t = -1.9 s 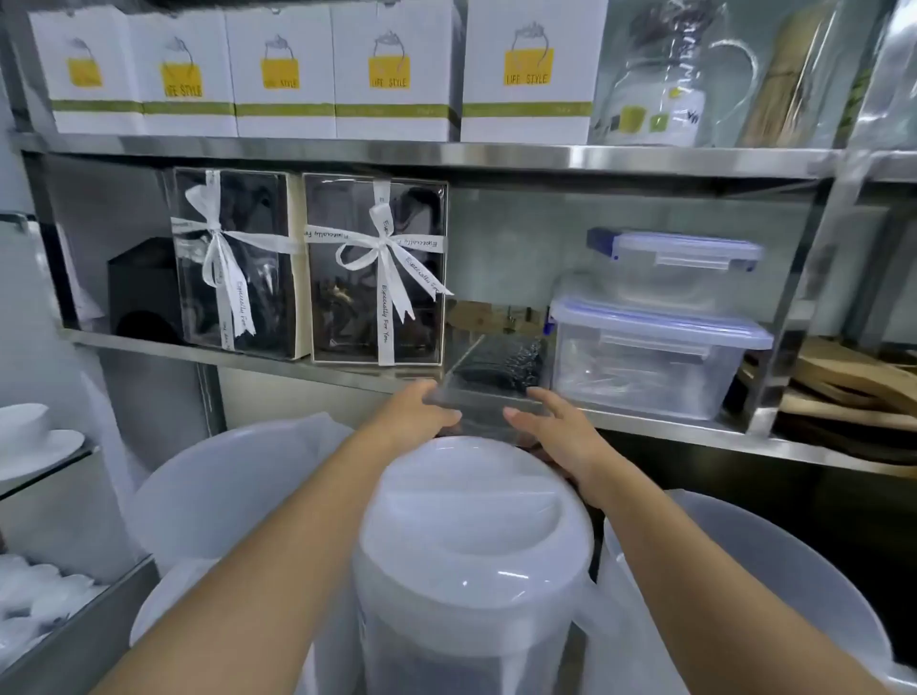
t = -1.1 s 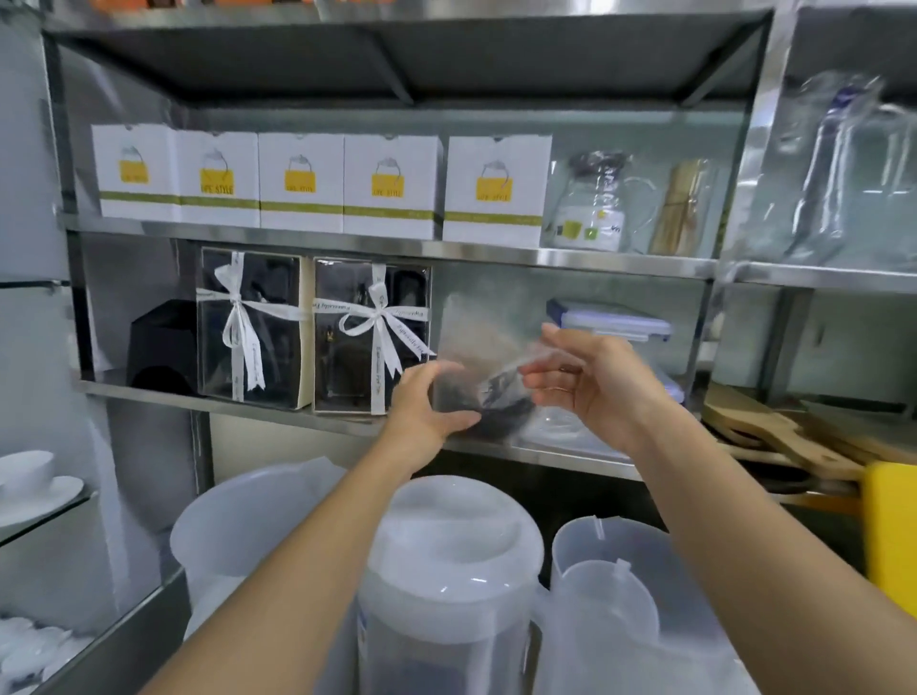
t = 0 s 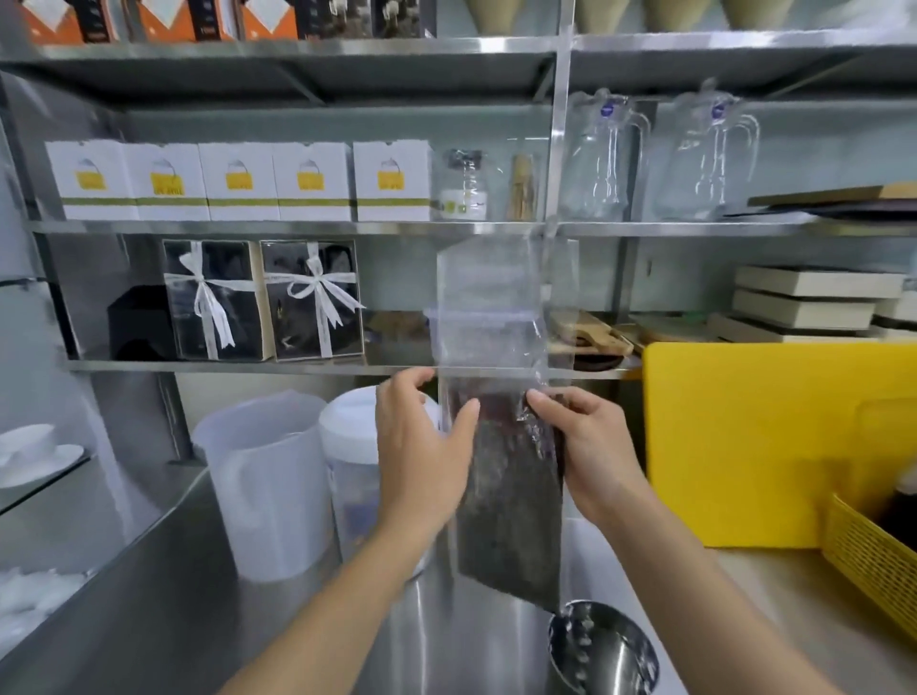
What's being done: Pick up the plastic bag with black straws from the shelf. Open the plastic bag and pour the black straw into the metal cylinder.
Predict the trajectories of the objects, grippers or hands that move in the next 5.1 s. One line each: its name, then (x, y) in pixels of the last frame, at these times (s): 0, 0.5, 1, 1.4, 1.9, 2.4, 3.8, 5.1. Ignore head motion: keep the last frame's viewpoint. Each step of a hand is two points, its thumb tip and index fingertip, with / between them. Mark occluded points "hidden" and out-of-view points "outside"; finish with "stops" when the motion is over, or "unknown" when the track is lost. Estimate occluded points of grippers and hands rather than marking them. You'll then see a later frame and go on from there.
clear plastic bag: (502, 408) (536, 478) (521, 522) (499, 575) (412, 462) (482, 481) (622, 466) (657, 445)
bundle of black straws: (509, 502) (528, 590) (556, 645) (535, 684) (485, 549) (524, 584) (627, 580) (724, 578)
left hand: (475, 395)/(441, 371) (561, 518)/(532, 459) (506, 502)/(460, 470) (465, 540)/(471, 548) (439, 446)/(449, 446) (508, 493)/(440, 427) (625, 412)/(632, 438) (518, 424)/(522, 421)
right hand: (530, 392)/(518, 398) (534, 464)/(524, 475) (597, 475)/(594, 499) (582, 508)/(585, 518) (438, 615)/(494, 478) (583, 517)/(570, 513) (765, 641)/(706, 499) (839, 506)/(828, 520)

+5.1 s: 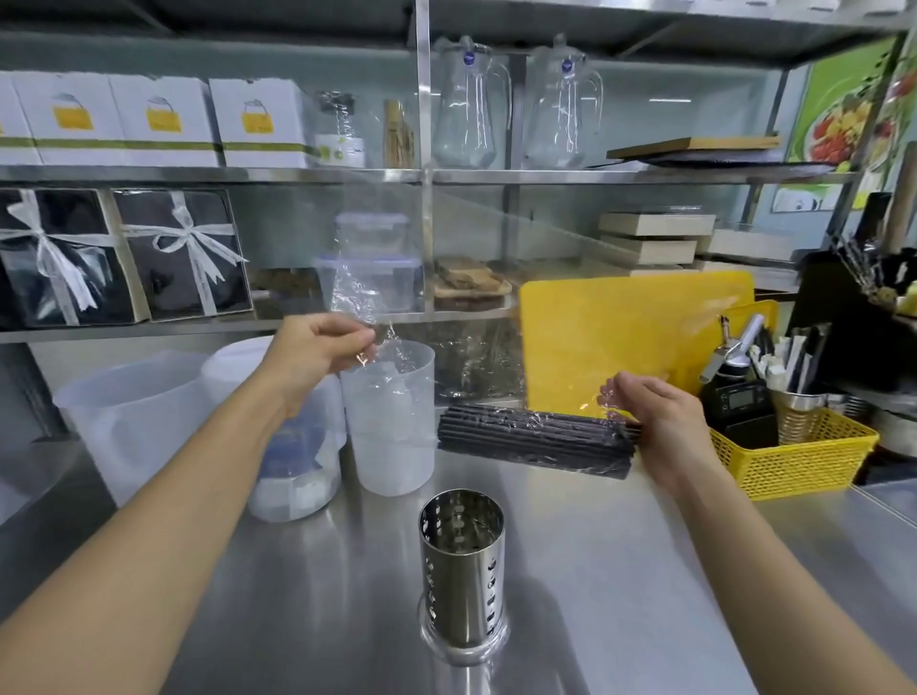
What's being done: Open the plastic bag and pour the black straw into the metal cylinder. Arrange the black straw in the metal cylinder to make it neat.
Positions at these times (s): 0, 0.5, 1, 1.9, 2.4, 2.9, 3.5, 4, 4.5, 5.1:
clear plastic bag: (487, 344) (553, 401) (579, 422) (514, 375) (452, 376) (454, 370) (433, 354) (436, 341) (470, 268) (638, 453)
bundle of black straws: (536, 438) (617, 476) (641, 498) (547, 466) (475, 492) (468, 498) (468, 515) stops
left hand: (373, 338)/(375, 334) (434, 425)/(436, 420) (458, 476)/(456, 454) (464, 359)/(385, 254) (375, 336)/(376, 333) (353, 329)/(352, 324) (336, 310)/(338, 308) (341, 283)/(340, 281) (355, 192)/(349, 189) (564, 455)/(543, 422)
right hand: (615, 375)/(608, 386) (687, 399)/(686, 407) (708, 416)/(707, 427) (563, 331)/(564, 338) (487, 298)/(500, 296) (543, 316)/(532, 320) (521, 299)/(516, 305) (540, 294)/(536, 301) (594, 288)/(594, 284) (764, 421)/(766, 420)

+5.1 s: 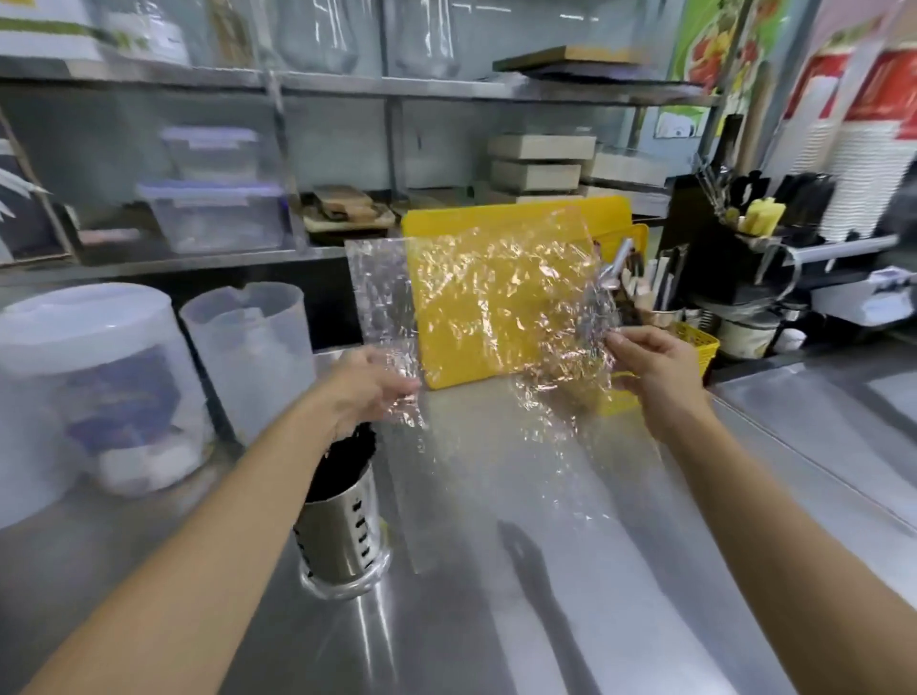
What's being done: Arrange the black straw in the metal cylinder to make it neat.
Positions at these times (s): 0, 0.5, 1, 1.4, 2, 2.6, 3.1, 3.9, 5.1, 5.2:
clear plastic bag: (502, 380) (552, 525) (554, 582) (563, 541) stops
left hand: (421, 390)/(404, 358) (479, 510)/(467, 498) (461, 533)/(452, 535) (427, 455)/(423, 442) (313, 465)/(291, 426) (338, 455)/(332, 420) (343, 440)/(342, 421) (325, 424)/(316, 399) (335, 423)/(325, 411) (334, 421)/(324, 411)
right hand: (605, 338)/(605, 337) (648, 479)/(645, 479) (631, 523)/(637, 532) (554, 442)/(561, 445) (355, 476)/(377, 423) (335, 455)/(337, 439) (331, 429)/(331, 428) (328, 425)/(329, 420) (322, 413)/(317, 417) (322, 410)/(318, 415)

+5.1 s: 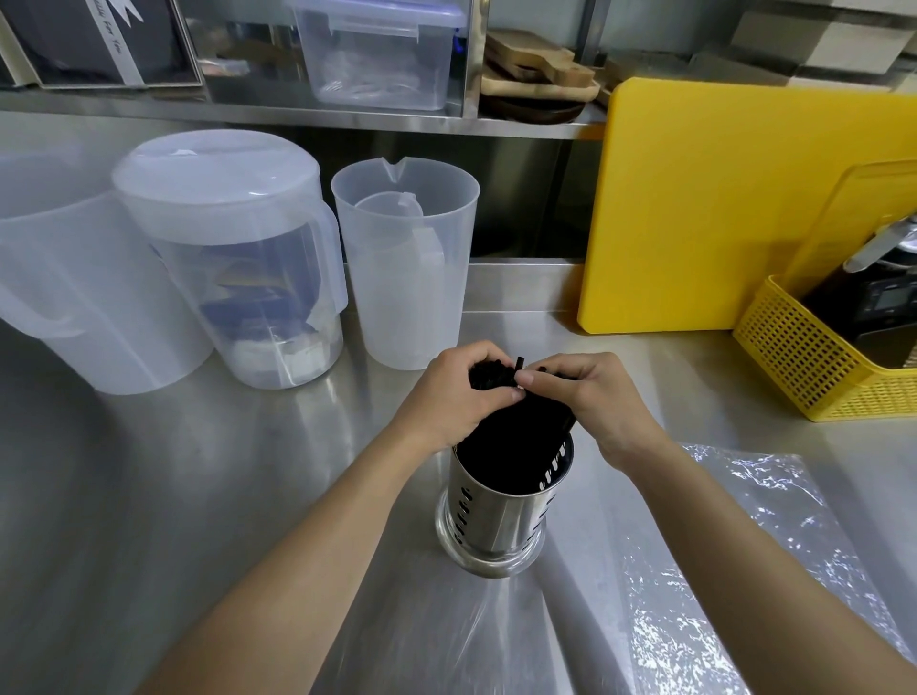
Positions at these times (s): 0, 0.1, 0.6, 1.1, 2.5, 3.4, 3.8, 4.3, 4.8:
few black straws: hidden hidden hidden (526, 345) (626, 328) hidden hidden hidden hidden
left hand: (527, 388)/(522, 373) (526, 386)/(520, 372) (541, 380)/(522, 332) (549, 347)/(549, 346) (490, 334)/(483, 343) (501, 381)/(496, 379) (502, 377)/(488, 361) (500, 375)/(485, 371) (506, 385)/(506, 369)
right hand: (515, 373)/(512, 380) (517, 370)/(513, 377) (512, 365)/(510, 366) (512, 312)/(515, 319) (600, 289)/(607, 338) (507, 358)/(505, 348) (497, 385)/(483, 370) (497, 369)/(493, 365) (485, 354)/(486, 349)

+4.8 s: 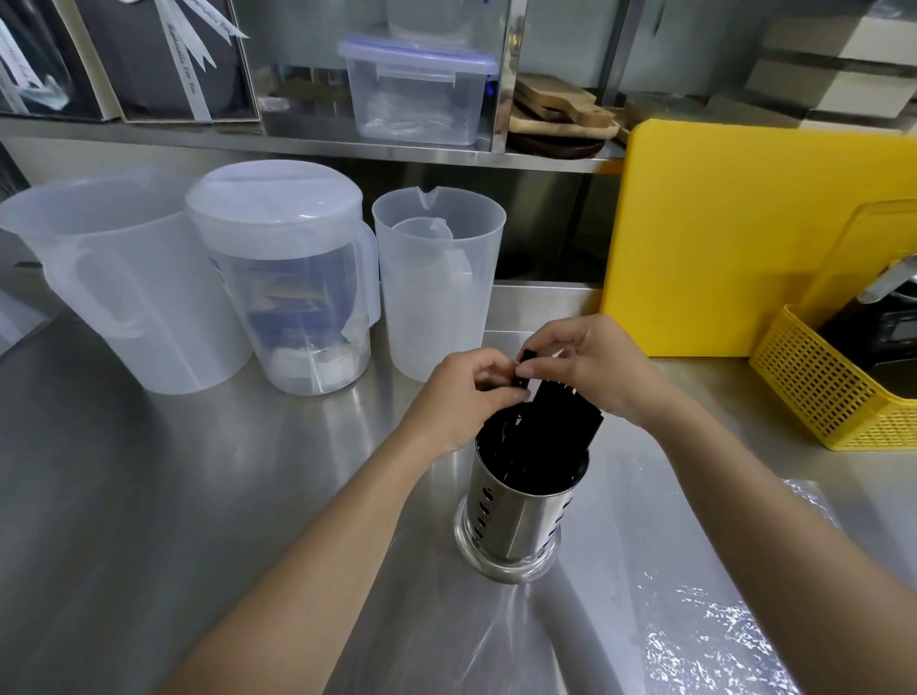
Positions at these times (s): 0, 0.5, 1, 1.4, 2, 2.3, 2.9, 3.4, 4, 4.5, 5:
few black straws: (521, 387) (501, 325) (557, 330) (609, 364) hidden hidden hidden hidden hidden hidden hidden
few black straws: hidden hidden hidden hidden hidden hidden hidden hidden (502, 313) (589, 324) hidden
left hand: (528, 394)/(528, 378) (505, 300)/(504, 292) (493, 295)/(492, 301) (525, 402)/(505, 379) (523, 414)/(511, 413) (516, 405)/(511, 405) (514, 416)/(510, 408) (525, 405)/(512, 412) (474, 234)/(478, 237) (528, 343)/(521, 375) (525, 369)/(512, 389)
right hand: (509, 364)/(510, 359) (542, 331)/(527, 302) (550, 336)/(534, 312) (580, 331)/(594, 358) (541, 365)/(541, 368) (519, 390)/(517, 367) (510, 395)/(514, 388) (507, 382)/(505, 384) (579, 335)/(566, 311) (579, 321)/(565, 319) (570, 410)/(585, 392)

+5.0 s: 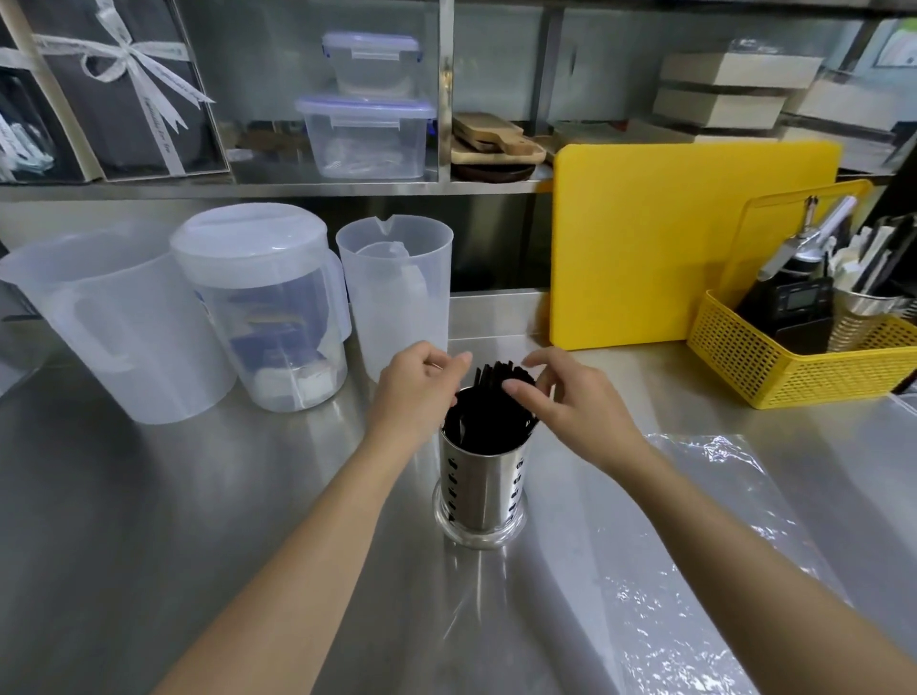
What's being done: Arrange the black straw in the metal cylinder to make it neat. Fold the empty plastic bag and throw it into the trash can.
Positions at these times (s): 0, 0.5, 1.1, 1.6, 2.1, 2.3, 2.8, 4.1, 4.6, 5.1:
clear plastic bag: (709, 559) (709, 559) (725, 586) (752, 598) (773, 603) (779, 615) (773, 611) (763, 540) (764, 569) (752, 525)
left hand: (467, 349)/(460, 368) (679, 456)/(653, 431) (648, 544)/(590, 495) (646, 543)/(634, 540) (612, 540)/(648, 542) (620, 513)/(645, 503) (665, 542)/(646, 477) (678, 512)/(685, 516) (669, 488)/(682, 477) (683, 524)/(676, 520)
right hand: (506, 378)/(520, 366) (708, 444)/(721, 413) (786, 547)/(802, 542) (818, 572)/(807, 570) (849, 576)/(878, 581) (849, 573)/(867, 570) (803, 535)/(780, 498) (799, 534)/(802, 524) (806, 534)/(811, 536) (796, 534)/(758, 512)

